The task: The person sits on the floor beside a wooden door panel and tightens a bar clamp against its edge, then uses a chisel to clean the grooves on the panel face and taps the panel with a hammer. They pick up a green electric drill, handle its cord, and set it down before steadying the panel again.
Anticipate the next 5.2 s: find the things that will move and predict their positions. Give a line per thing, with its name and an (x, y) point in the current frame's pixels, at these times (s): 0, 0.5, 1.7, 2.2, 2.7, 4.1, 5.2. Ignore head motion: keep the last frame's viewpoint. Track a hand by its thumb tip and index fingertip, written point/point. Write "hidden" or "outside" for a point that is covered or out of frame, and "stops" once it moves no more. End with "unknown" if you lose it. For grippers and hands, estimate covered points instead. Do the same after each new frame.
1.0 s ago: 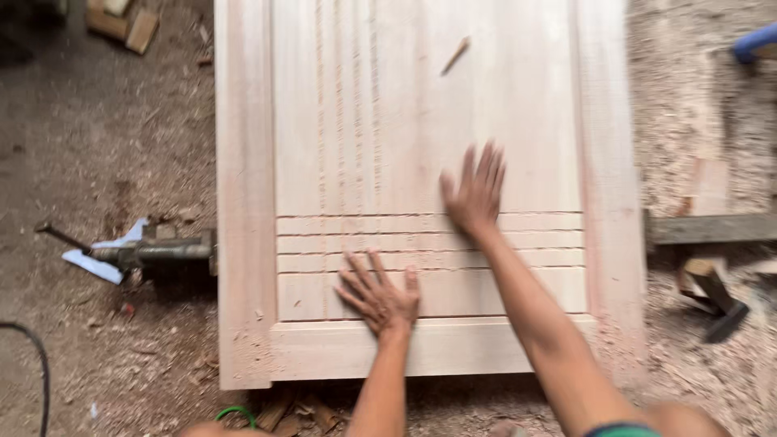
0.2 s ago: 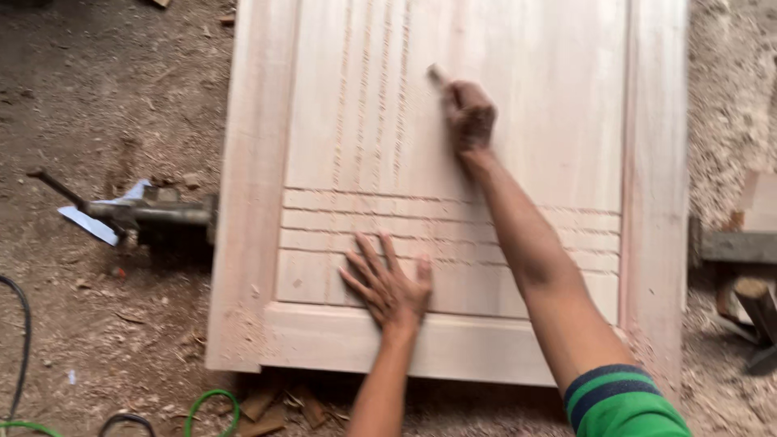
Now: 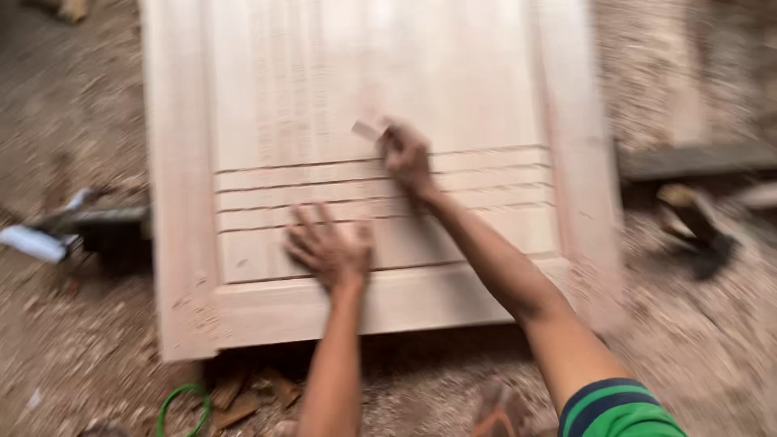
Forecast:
small wooden peg: (370, 132) (580, 227) (580, 277) stops
hatchet with wooden handle: (701, 233) (701, 233) (701, 233) (701, 233) (701, 233) hidden (616, 319)
left hand: (363, 220)/(315, 202) (356, 211)/(313, 195) (370, 214)/(329, 197) (372, 213)/(328, 197) (372, 212)/(327, 194) (374, 212)/(331, 195) (376, 216)/(335, 198)
right hand: (388, 130)/(383, 119) (589, 207)/(568, 203) (582, 281)/(581, 274) (584, 274)/(588, 248) (663, 217)/(658, 215) (740, 201)/(742, 209) (609, 325)/(624, 318)

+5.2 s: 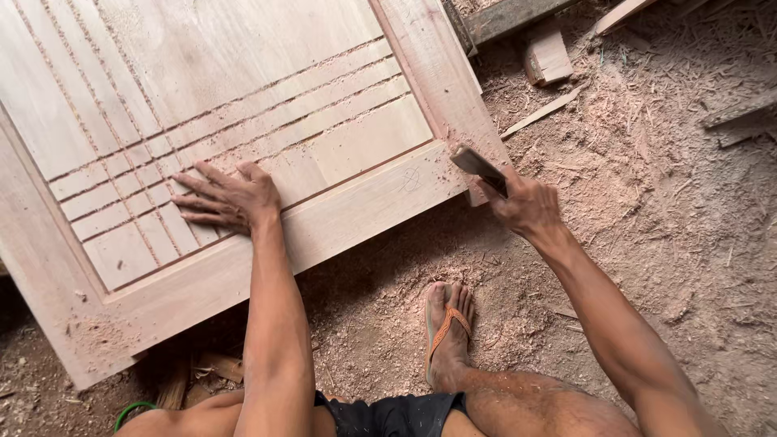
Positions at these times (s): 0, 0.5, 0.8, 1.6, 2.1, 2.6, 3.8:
hatchet with wooden handle: (482, 170) (624, 169) (461, 170) (473, 172) (471, 179) (480, 152) (417, 121)
left hand: (243, 167)/(192, 164) (272, 154)/(222, 147) (316, 150)/(277, 127) (319, 151)/(279, 124) (317, 152)/(277, 125) stops
right hand: (482, 180)/(496, 170) (655, 200)/(594, 135) (471, 191)/(485, 179) (485, 204)/(505, 190) (483, 208)/(503, 212) (476, 192)/(490, 204) (417, 174)/(437, 184)

